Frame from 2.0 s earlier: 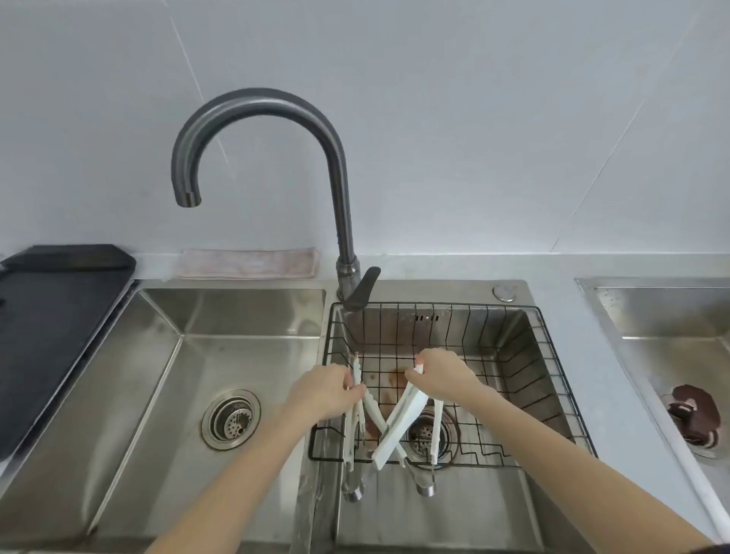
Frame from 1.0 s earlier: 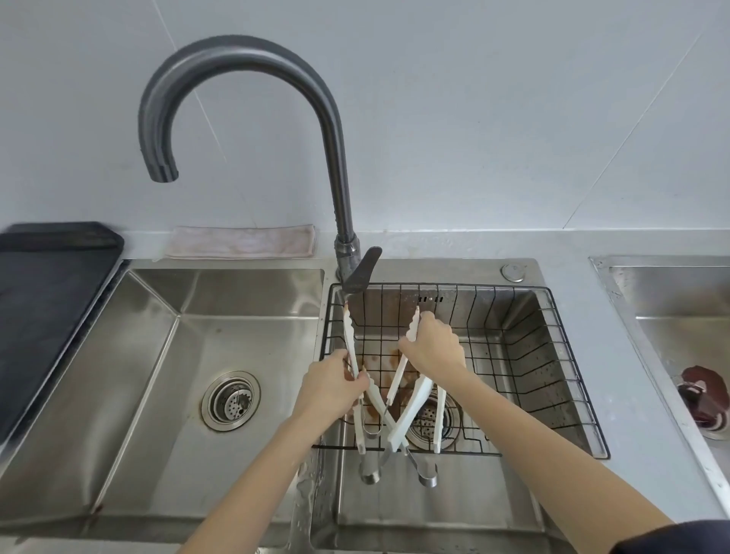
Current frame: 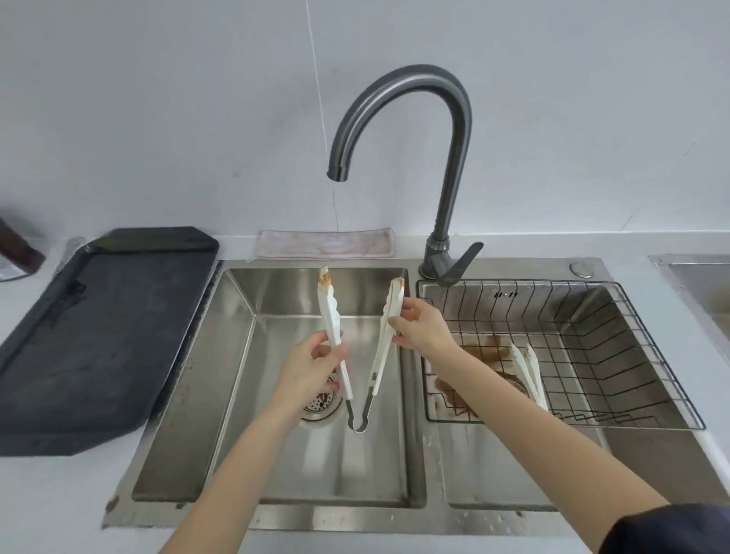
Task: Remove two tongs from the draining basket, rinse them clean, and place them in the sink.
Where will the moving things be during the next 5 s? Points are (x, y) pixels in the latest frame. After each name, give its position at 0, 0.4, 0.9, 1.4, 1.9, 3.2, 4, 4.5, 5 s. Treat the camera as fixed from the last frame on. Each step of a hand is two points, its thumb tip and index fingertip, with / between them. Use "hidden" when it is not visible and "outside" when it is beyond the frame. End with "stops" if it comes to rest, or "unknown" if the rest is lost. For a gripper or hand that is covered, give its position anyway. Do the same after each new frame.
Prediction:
white tongs: (359, 343) (338, 322) (339, 331) (338, 333) (298, 331) (330, 332) (354, 333) (349, 333) (355, 316)
left hand: (349, 344)/(350, 334) (331, 319)/(331, 307) (327, 332)/(324, 314) (324, 336)/(322, 316) (292, 328)/(290, 310) (319, 341)/(330, 344) (336, 320)/(341, 321) (327, 276)/(336, 283) (329, 301)/(338, 302)
right hand: (392, 319)/(392, 303) (445, 265)/(481, 265) (467, 251)/(469, 249) (457, 270)/(476, 264) (346, 304)/(324, 311) (344, 310)/(333, 318) (382, 333)/(367, 339) (369, 350)/(354, 359) (381, 305)/(377, 303)

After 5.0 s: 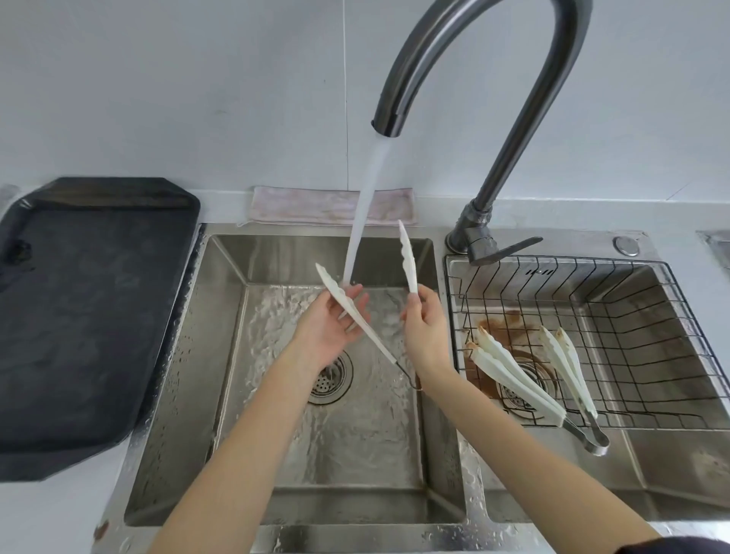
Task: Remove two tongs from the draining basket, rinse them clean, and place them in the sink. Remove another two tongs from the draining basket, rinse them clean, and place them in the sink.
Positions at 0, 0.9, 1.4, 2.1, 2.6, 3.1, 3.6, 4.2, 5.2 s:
white tongs: (386, 308) (323, 282) (330, 321) (353, 383) (352, 393) stops
white tongs: (546, 383) (546, 383) (546, 383) (546, 383) (546, 383) (546, 383) (546, 383) (551, 383) (539, 363)
left hand: (348, 285)/(361, 288) (286, 263)/(285, 253) (309, 318)/(296, 293) (336, 377)/(334, 356) (336, 385)/(326, 369) (353, 361)/(347, 340) (468, 353)/(464, 348) (551, 386)/(509, 405) (523, 346)/(512, 355)
right hand: (414, 293)/(406, 288) (348, 277)/(352, 265) (357, 320)/(347, 320) (367, 385)/(363, 385) (367, 383)/(373, 374) (394, 357)/(398, 328) (531, 345)/(526, 319) (570, 378)/(569, 358) (551, 358)/(563, 323)

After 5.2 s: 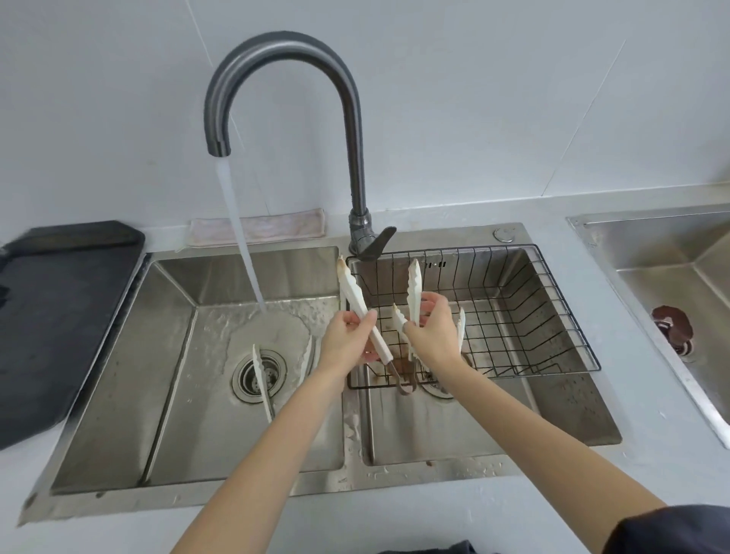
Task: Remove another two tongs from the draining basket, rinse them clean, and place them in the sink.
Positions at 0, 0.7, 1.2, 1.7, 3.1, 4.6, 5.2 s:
white tongs: (390, 323) (249, 321) (200, 313) (205, 335) (227, 299) (264, 321) (262, 298)
left hand: (374, 310)/(367, 319) (232, 331)/(221, 323) (186, 317)/(181, 309) (190, 335)/(201, 337) (221, 309)/(233, 307) (248, 261)/(260, 275) (241, 247)/(243, 243)
right hand: (406, 320)/(421, 294) (287, 312)/(280, 290) (257, 268)/(242, 275) (253, 267)/(241, 278) (239, 271)/(239, 279) (284, 330)/(267, 340) (307, 296)/(289, 301)

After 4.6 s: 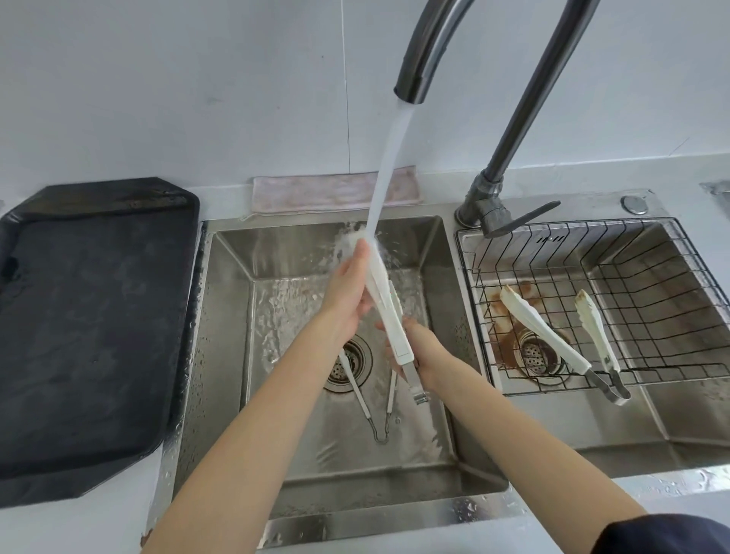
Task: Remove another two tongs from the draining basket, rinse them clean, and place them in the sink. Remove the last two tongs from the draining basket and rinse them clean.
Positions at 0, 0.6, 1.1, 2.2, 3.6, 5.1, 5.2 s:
white tongs: (394, 318) (409, 296) (390, 324) (370, 388) stops
left hand: (370, 242)/(384, 260) (379, 228)/(382, 224) (350, 291)/(352, 279) (352, 386)/(338, 353) (418, 346)/(403, 300) (565, 329)/(522, 299) (559, 327)/(517, 297)
right hand: (396, 321)/(380, 334) (437, 286)/(409, 289) (425, 300)/(409, 308) (406, 378)/(406, 383) (451, 341)/(453, 299) (596, 325)/(597, 312) (602, 328)/(601, 312)

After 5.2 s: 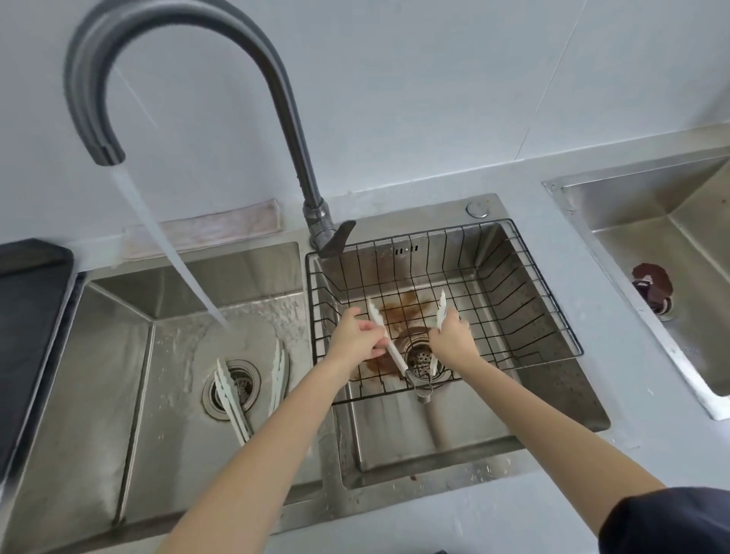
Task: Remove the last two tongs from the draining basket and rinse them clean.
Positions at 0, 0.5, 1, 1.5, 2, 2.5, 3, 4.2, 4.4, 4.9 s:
white tongs: (414, 343) (406, 333) (316, 329) (190, 348) (172, 349) (176, 345) (184, 333) (242, 323) (239, 331) (234, 328)
left hand: (383, 333)/(359, 308) (390, 323)/(383, 318) (292, 318)/(287, 306) (162, 350)/(156, 336) (150, 350)/(149, 340) (153, 346)/(154, 332) (168, 336)/(175, 323) (199, 292)/(201, 302) (184, 270)/(192, 280) (194, 273)/(191, 258)
right hand: (437, 328)/(446, 313) (429, 318)/(433, 307) (347, 293)/(345, 291) (218, 313)/(222, 283) (193, 290)/(181, 294) (198, 257)/(181, 289) (187, 263)/(171, 270) (259, 288)/(260, 292) (262, 307)/(265, 311) (255, 316)/(254, 336)

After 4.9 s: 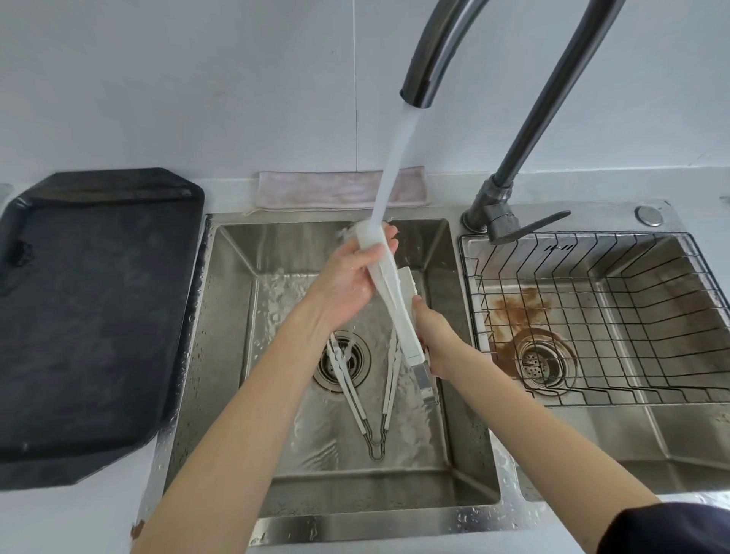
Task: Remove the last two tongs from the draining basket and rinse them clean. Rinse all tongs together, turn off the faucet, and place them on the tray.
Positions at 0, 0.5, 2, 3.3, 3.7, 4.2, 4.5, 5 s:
white tongs: (370, 391) (370, 391) (370, 391) (372, 394) (376, 378) (367, 311) (361, 275) (347, 289)
white tongs: (368, 393) (368, 393) (368, 393) (371, 397) (376, 382) (367, 318) (361, 284) (347, 296)
white tongs: (401, 308) (406, 304) (371, 397) (371, 403) (376, 387) (367, 326) (361, 293) (347, 305)
left hand: (387, 244)/(391, 227) (358, 222)/(383, 231) (342, 388)/(316, 350) (364, 391)/(327, 376) (369, 379)/(343, 366) (359, 318)/(350, 302) (341, 267)/(345, 268) (294, 244)/(313, 250)
right hand: (414, 297)/(396, 315) (428, 287)/(411, 295) (406, 372)/(398, 374) (374, 393)/(404, 371) (381, 375)/(417, 366) (363, 289)/(370, 283) (365, 267)/(370, 261) (349, 258)/(356, 245)

